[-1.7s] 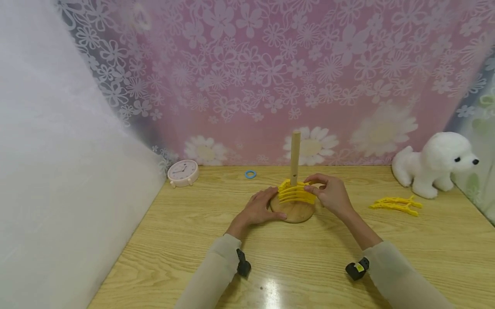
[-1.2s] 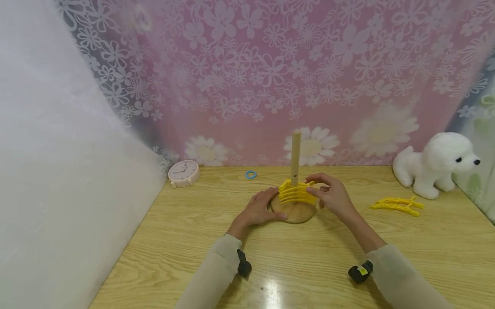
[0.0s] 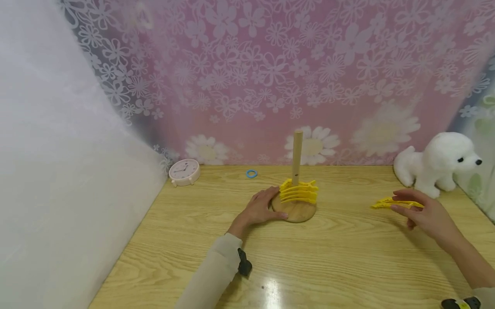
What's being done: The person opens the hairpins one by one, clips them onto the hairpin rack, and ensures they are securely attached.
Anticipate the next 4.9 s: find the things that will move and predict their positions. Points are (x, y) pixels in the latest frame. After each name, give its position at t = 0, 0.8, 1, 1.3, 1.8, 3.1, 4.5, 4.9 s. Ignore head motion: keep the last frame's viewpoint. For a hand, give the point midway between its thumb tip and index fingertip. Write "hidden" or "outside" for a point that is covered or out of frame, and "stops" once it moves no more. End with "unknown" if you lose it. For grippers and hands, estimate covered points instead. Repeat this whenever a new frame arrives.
yellow hairpin: (388, 205) (388, 205) (388, 205) (396, 207) (390, 208) (389, 209) (327, 182) (312, 178)
right hand: (395, 200) (420, 210) (418, 211) (418, 211) (408, 216) (404, 211) (346, 181) (330, 177)

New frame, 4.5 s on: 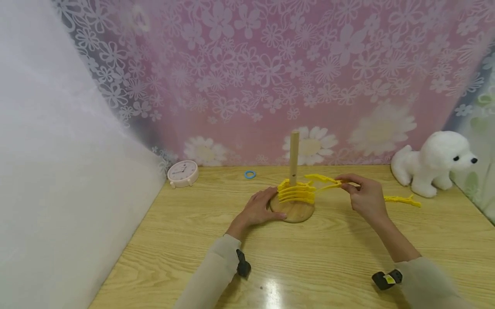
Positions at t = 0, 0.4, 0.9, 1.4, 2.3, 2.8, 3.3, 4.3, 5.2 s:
yellow hairpin: (324, 182) (310, 178) (298, 178) (297, 179) stops
yellow hairpin: (398, 199) (398, 199) (398, 199) (398, 199) (398, 199) (398, 199) (398, 199) (397, 199) (389, 203)
right hand: (343, 181) (327, 176) (316, 176) (312, 177) (309, 180) (323, 177) (361, 189) (399, 199) (403, 206)

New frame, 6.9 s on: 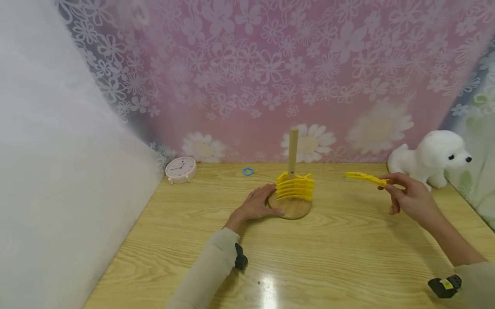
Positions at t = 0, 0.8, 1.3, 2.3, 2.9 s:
yellow hairpin: (369, 178) (321, 168) (303, 169) (296, 172) (293, 174)
right hand: (385, 182) (341, 169) (321, 167) (312, 172) (310, 174)

